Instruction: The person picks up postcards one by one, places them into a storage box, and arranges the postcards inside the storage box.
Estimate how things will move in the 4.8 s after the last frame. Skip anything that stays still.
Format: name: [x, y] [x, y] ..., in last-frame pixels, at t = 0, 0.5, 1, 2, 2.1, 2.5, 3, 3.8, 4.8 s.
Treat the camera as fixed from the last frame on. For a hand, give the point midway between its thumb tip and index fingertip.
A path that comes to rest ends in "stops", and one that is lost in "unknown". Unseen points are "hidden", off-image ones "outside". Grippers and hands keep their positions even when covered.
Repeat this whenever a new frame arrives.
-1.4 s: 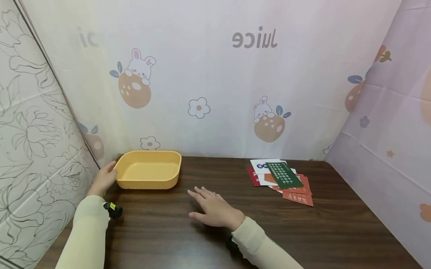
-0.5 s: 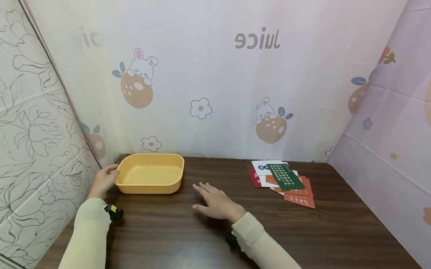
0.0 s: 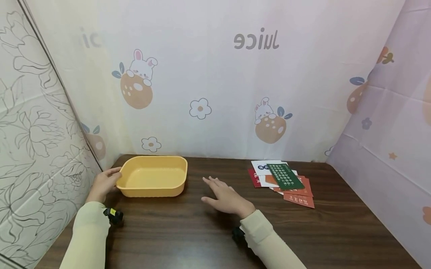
yellow plastic storage box: [152, 176] [158, 179] [164, 182] [183, 188] [185, 189] [194, 191] [206, 194] [214, 195] [214, 196]
left hand: [126, 171] [131, 173] [137, 177] [157, 182] [159, 183] [168, 185] [179, 187] [187, 187] [187, 185]

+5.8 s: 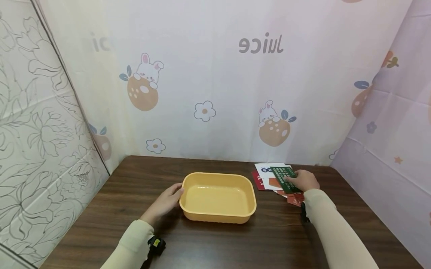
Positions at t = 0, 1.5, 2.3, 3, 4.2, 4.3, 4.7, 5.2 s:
green postcard with white text: [287, 179] [288, 177] [285, 176] [278, 173] [258, 174] [255, 174] [245, 176] [234, 176]
right hand: [298, 179] [307, 174] [305, 167] [293, 161] [268, 159] [264, 159] [251, 160] [240, 161]

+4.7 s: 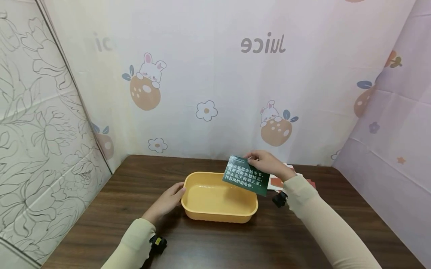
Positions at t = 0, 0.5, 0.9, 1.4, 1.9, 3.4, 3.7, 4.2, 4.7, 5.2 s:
green postcard with white text: [246, 176] [236, 176] [230, 178] [225, 188] [222, 197] [220, 201] stops
right hand: [253, 160] [242, 161] [235, 164] [229, 175] [225, 184] [222, 190] [223, 189] [230, 182] [249, 171] [269, 169]

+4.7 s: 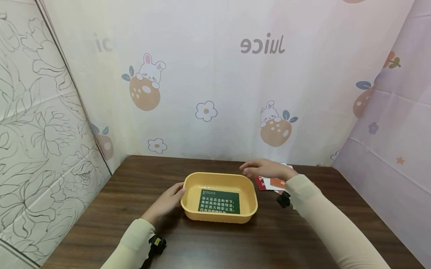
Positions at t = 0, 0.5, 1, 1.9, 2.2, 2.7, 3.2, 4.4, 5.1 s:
right hand: [249, 171] [269, 169] [280, 172] [290, 171] [291, 174] [291, 177] [292, 178] [297, 176] [297, 167]

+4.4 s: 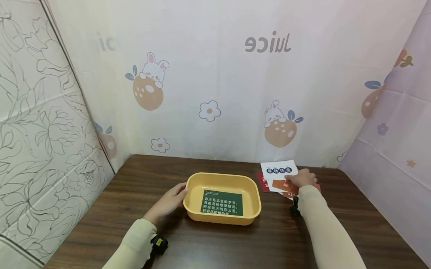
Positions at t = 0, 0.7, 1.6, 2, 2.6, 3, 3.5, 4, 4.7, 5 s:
white postcard with blue circles: [279, 170] [278, 170] [278, 178] [276, 179] [272, 174] [269, 171] [264, 171] [247, 174] [231, 184] [227, 187]
orange postcard with white calligraphy: [283, 185] [283, 185] hidden hidden [298, 188] [290, 185] stops
right hand: [302, 177] [302, 168] [300, 175] [295, 174] [290, 166] [287, 162] [282, 163] [265, 166] [250, 175] [245, 178]

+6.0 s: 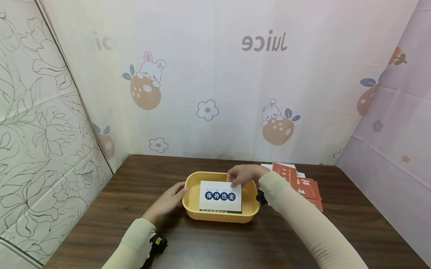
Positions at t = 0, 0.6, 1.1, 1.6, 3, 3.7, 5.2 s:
right hand: [236, 187] [235, 190] [233, 190] [234, 188] [281, 168] [296, 173] [296, 181]

